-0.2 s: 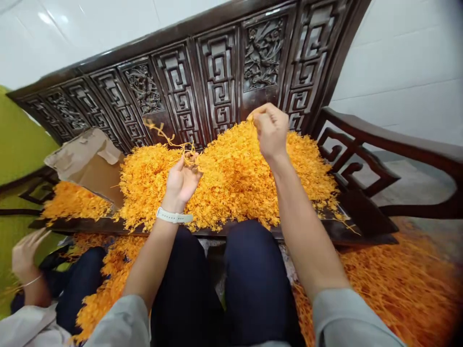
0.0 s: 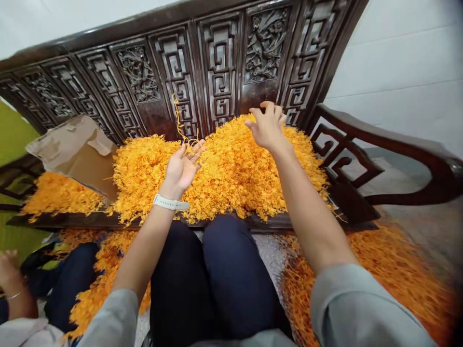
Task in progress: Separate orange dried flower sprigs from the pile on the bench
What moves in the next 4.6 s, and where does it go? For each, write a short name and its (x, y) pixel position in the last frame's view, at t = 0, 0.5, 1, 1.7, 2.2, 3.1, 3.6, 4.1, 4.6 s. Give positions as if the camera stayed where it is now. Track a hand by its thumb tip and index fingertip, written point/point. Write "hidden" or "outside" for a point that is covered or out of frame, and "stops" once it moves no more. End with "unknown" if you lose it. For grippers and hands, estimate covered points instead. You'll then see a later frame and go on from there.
orange dried flower sprig: (185, 138) (188, 144) (176, 155) (185, 144) (191, 154) (185, 152) (176, 152) (190, 151) (165, 141)
left hand: (185, 145)/(189, 149) (192, 142)/(188, 143) (172, 144)/(172, 149) (191, 147)/(189, 149) (195, 151)/(188, 160) (190, 149)/(188, 159) (181, 148)/(179, 157) (190, 151)/(188, 160) (173, 146)/(177, 154)
right hand: (244, 118)/(251, 117) (211, 149)/(213, 154) (213, 164)/(212, 148) (198, 155)/(200, 161) (205, 159)/(205, 173) (197, 148)/(199, 152) (190, 160)/(192, 167) (202, 151)/(203, 153) (215, 179)/(202, 181)

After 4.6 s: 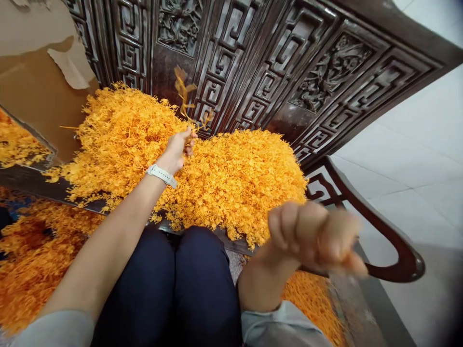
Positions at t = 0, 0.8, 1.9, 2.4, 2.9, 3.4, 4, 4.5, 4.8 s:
orange dried flower sprig: (188, 114) (223, 140) (222, 130) (215, 152) (210, 144) (245, 171) (239, 150) (250, 160) (248, 163)
left hand: (195, 127)/(196, 138) (230, 149)/(231, 152) (222, 140)/(221, 144) (227, 153)/(227, 159) (213, 138)/(213, 141) (252, 178)/(228, 182) (240, 147)/(235, 152) (260, 152)/(241, 167) (263, 147)/(241, 167)
right hand: (348, 256)/(300, 238) (226, 157)/(222, 157) (217, 162)/(214, 166) (238, 162)/(234, 163) (235, 169)/(230, 170) (250, 165)/(249, 172) (252, 161)/(252, 155) (257, 155)/(245, 167) (266, 153)/(251, 171)

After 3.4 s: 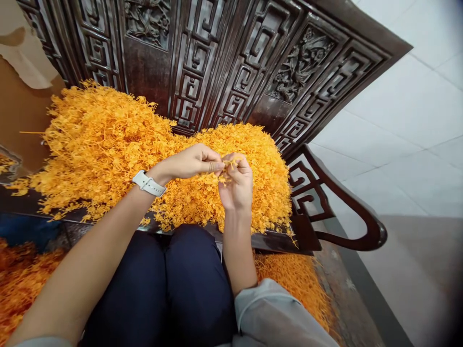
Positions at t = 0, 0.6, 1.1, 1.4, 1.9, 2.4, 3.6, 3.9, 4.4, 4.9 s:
orange dried flower sprig: (224, 165) (217, 145) (229, 154) (227, 157) (229, 163) (231, 167) (222, 174) (223, 175) (240, 168) (230, 181)
left hand: (231, 171)/(208, 178) (218, 142)/(214, 147) (236, 145)/(221, 162) (239, 140)/(220, 161) (241, 147)/(223, 162) (217, 117)/(207, 138) (218, 178)/(216, 181) (232, 177)/(217, 178) (197, 122)/(202, 121) (197, 121)/(203, 117)
right hand: (228, 159)/(229, 166) (232, 155)/(233, 150) (234, 149)/(225, 162) (243, 146)/(231, 165) (254, 145)/(237, 168) (245, 148)/(229, 161) (227, 150)/(225, 171) (225, 149)/(228, 169) (244, 158)/(233, 164) (234, 173)/(224, 181)

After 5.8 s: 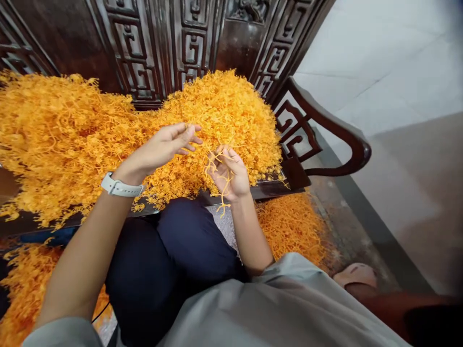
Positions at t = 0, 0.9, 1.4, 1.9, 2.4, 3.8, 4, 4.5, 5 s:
orange dried flower sprig: hidden hidden hidden (118, 122) (129, 142) (211, 129) (187, 121) (176, 130) (142, 87)
left hand: (198, 128)/(202, 131) (173, 148)/(170, 147) (124, 157)/(118, 151) (127, 156)/(101, 136) (120, 136)/(111, 138) (196, 128)/(187, 141) (179, 109)/(176, 122) (166, 97)/(156, 127) (132, 92)/(151, 112)
right hand: (220, 152)/(219, 155) (266, 223)/(264, 238) (138, 145)/(143, 145) (120, 118)/(130, 127) (144, 141)/(158, 159) (259, 117)/(233, 116) (232, 130)/(208, 126) (191, 159)/(193, 169) (209, 118)/(211, 105)

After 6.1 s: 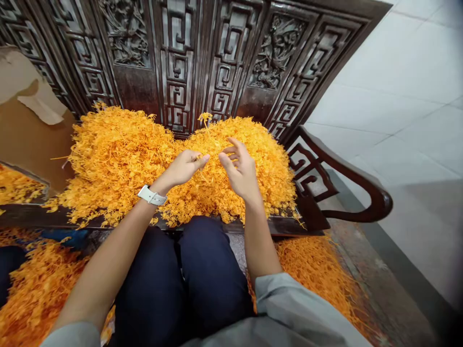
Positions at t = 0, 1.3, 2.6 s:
orange dried flower sprig: (206, 143) (186, 163) (208, 163)
left hand: (214, 158)/(194, 170) (183, 164)/(177, 173) (195, 169)/(199, 170)
right hand: (223, 153)/(224, 143) (225, 238)/(228, 241) (215, 166)/(218, 172)

